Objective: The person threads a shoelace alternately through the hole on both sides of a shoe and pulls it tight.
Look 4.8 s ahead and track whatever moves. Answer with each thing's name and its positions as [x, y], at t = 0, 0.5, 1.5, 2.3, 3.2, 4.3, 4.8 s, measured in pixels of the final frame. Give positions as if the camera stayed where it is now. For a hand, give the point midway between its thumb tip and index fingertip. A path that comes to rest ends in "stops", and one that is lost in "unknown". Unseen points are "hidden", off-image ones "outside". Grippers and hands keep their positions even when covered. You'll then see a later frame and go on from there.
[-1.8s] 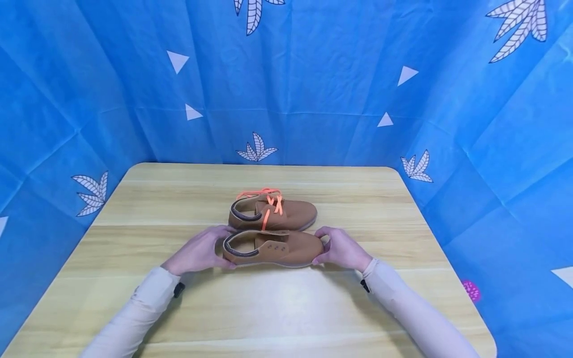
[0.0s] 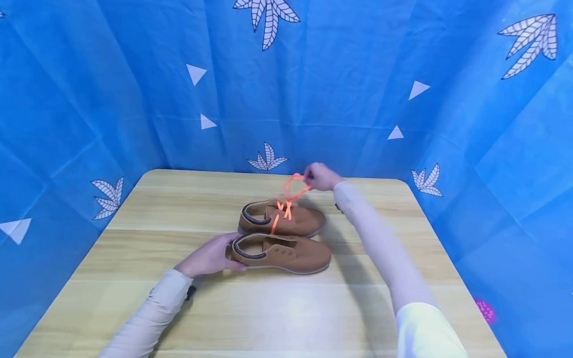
brown leather shoe: [281, 255] [280, 254] [281, 254] [281, 236] [281, 240] stops
brown leather shoe with orange laces: [282, 219] [282, 219] [283, 219] [283, 204] stops
orange shoelace: [296, 185] [356, 208] [367, 265] [367, 265] [367, 265] [366, 259] [369, 252]
left hand: [246, 254] [245, 256] [243, 253] [245, 233] [244, 241] [242, 238] [241, 226]
right hand: [303, 182] [363, 203] [316, 260] [311, 236] [314, 240] [364, 238] [348, 209]

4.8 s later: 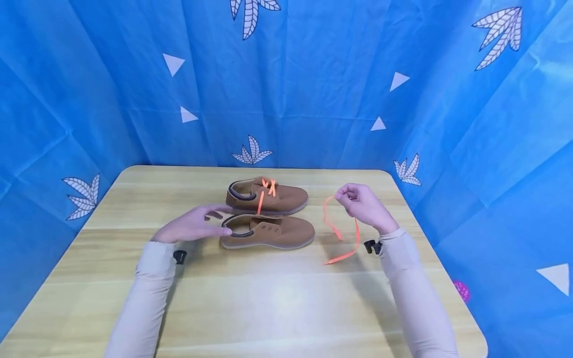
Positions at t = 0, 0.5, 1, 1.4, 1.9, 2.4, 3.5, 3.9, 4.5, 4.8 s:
orange shoelace: [349, 231] hidden [270, 214] [267, 215] [274, 213] [280, 219] [279, 244] [277, 248] [270, 250] [267, 248]
left hand: [226, 220] [269, 207] [268, 225] [246, 228] [220, 226] [201, 226] [240, 242] [239, 240] [247, 242] [259, 241]
right hand: [333, 199] [288, 207] [280, 208] [291, 222] [319, 219] [343, 231] [244, 246] [254, 243] [256, 253] [260, 252]

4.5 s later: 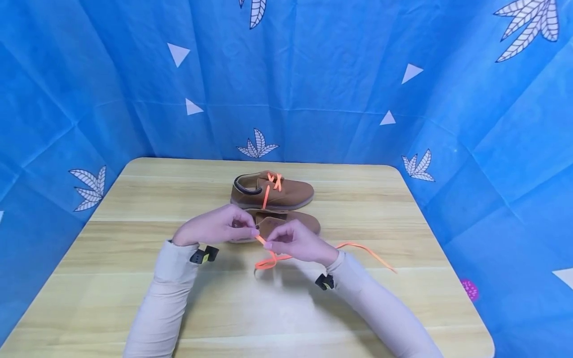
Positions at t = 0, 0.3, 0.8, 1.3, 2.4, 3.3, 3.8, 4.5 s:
left hand: [253, 239] [265, 237] [273, 224] [273, 227] [279, 230] [267, 205] stops
right hand: [261, 249] [266, 248] [284, 242] [279, 241] [282, 217] [276, 215] [282, 189] [284, 223]

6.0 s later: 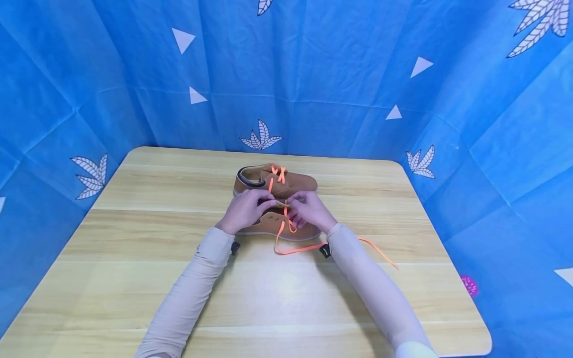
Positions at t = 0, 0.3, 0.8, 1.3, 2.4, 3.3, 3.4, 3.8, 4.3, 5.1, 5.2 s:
left hand: [272, 204] [272, 204] [271, 204] [272, 205] [271, 204] [280, 240] [280, 240] [279, 239] [274, 247] [260, 202] [259, 201]
right hand: [284, 203] [280, 205] [281, 196] [284, 170] [285, 177] [284, 204] [285, 204] [286, 200] [283, 182] [287, 169] [288, 168]

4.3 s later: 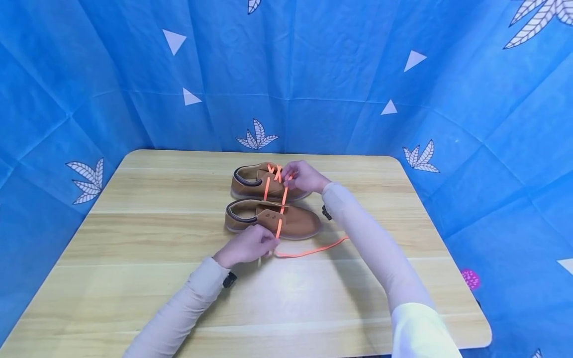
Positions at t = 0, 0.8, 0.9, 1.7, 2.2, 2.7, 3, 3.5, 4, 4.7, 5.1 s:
orange shoelace: [279, 249] [278, 239] [279, 239] [283, 222] [283, 217] stops
left hand: [271, 247] [256, 202] [256, 201] [254, 203] [254, 203] [254, 203] [254, 203] [254, 202] [256, 199] [273, 216] [270, 219]
right hand: [279, 182] [283, 168] [284, 167] [278, 142] [275, 126] [276, 121] [280, 118] [284, 111] [290, 123] [284, 160] [277, 183]

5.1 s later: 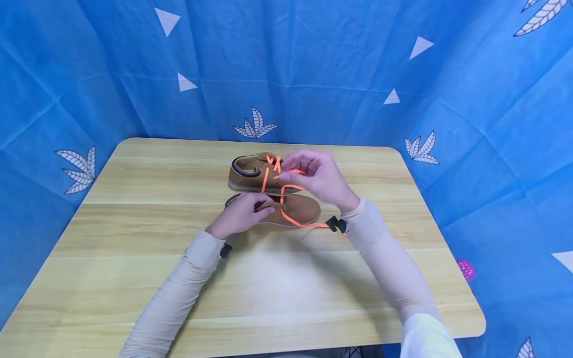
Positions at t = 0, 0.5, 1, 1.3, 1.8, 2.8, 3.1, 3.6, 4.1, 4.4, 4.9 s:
orange shoelace: [284, 210] [287, 211] [293, 191] [296, 191] [296, 192] [291, 212] [288, 210] [280, 208] [277, 208] stops
left hand: [270, 211] [269, 213] [270, 213] [260, 205] [263, 206] [263, 203] [255, 192] [235, 168] [220, 157] [217, 165] [220, 180]
right hand: [278, 174] [277, 207] [274, 212] [272, 212] [269, 209] [293, 214] [292, 211] [293, 210] [292, 210] [292, 210] [279, 190]

